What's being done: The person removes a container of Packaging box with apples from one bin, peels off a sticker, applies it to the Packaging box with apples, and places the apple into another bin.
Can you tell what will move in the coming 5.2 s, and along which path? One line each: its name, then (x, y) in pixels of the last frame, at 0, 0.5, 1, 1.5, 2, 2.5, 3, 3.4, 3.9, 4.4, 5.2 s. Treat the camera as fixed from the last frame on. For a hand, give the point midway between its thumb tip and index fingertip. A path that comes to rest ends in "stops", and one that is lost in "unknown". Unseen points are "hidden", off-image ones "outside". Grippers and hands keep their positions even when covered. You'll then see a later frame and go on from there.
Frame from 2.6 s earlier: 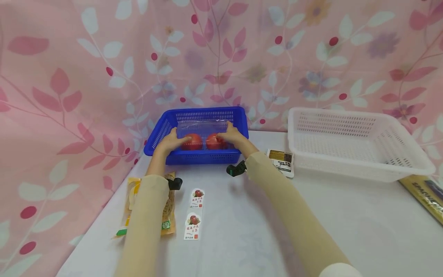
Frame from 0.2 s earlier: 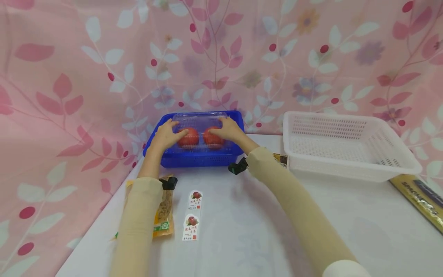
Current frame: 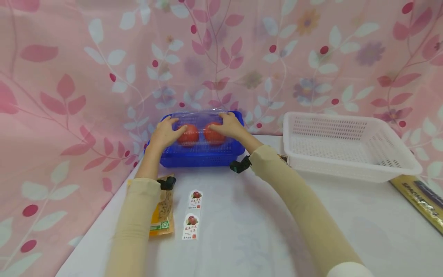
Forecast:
clear plastic box with two red apples: (200, 129) (210, 126) (226, 128) (240, 137) (255, 150) (267, 168) (272, 187) (269, 198) (267, 203) stops
left hand: (181, 123) (190, 120) (205, 122) (219, 131) (234, 147) (246, 167) (251, 184) (247, 199) (246, 204) (245, 205) (216, 206)
right hand: (213, 120) (223, 116) (240, 118) (258, 130) (276, 146) (290, 168) (296, 189) (292, 199) (289, 204) (289, 204) (294, 196)

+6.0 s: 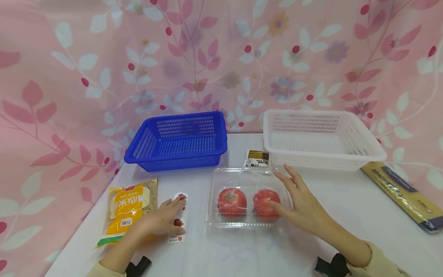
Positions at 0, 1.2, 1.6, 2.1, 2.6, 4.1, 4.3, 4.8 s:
white sticker backing strip: (179, 219) (180, 222) (176, 216) (190, 197) (223, 195) (238, 200) (240, 201) (237, 205)
apple label sticker: (181, 201) hidden hidden (191, 187) (217, 181) (234, 181) (235, 181) (232, 189)
left hand: (185, 215) (183, 218) (182, 208) (201, 204) (221, 208) (227, 195) (227, 196) (232, 200)
right hand: (271, 189) (268, 195) (260, 200) (247, 203) (233, 198) stops

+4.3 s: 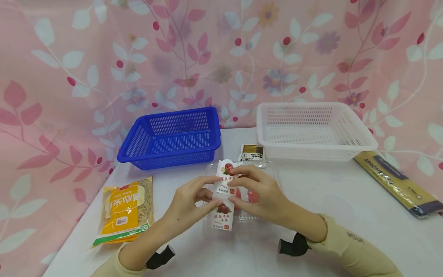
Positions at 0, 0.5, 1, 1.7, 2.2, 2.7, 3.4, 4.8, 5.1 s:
white sticker backing strip: (224, 197) (222, 201) (219, 203) (215, 204) (205, 200) (185, 200) (180, 214) (174, 230) (174, 230)
apple label sticker: (226, 176) (223, 185) (224, 180) (229, 180) (242, 174) (249, 165) (252, 163) (241, 176) (241, 177)
left hand: (220, 192) (225, 196) (220, 200) (214, 203) (204, 203) (185, 198) (184, 201) (200, 188) (221, 184)
right hand: (227, 194) (225, 195) (228, 197) (240, 186) (246, 178) (250, 175) (257, 173) (248, 184) (247, 187)

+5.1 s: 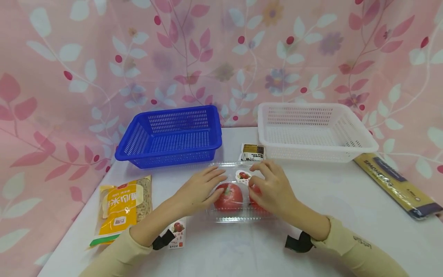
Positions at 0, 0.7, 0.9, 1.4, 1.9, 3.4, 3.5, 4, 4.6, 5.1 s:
left hand: (224, 184) (239, 189) (239, 190) (235, 200) (232, 200) unknown
right hand: (250, 188) (247, 192) (247, 192) (251, 184) (244, 186) (258, 197) (258, 197) (259, 197) (258, 197) (262, 196)

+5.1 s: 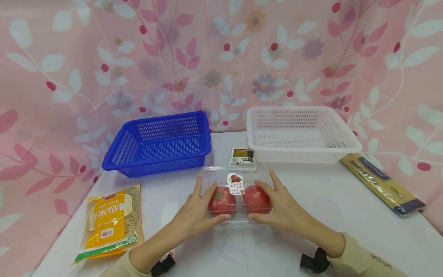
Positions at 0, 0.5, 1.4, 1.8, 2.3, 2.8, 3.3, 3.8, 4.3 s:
clear plastic box with two red apples: (238, 195) (244, 182) (264, 148) (275, 138) (287, 124) (294, 119) (295, 122) (293, 128) (292, 132)
apple label sticker: (236, 184) (242, 171) (263, 138) (272, 127) (286, 113) (294, 107) (294, 111) (291, 118) (291, 124)
left hand: (222, 199) (227, 187) (248, 153) (258, 140) (272, 123) (281, 116) (283, 118) (281, 124) (281, 130)
right hand: (251, 199) (258, 186) (282, 152) (293, 139) (305, 121) (310, 113) (309, 114) (306, 122) unknown

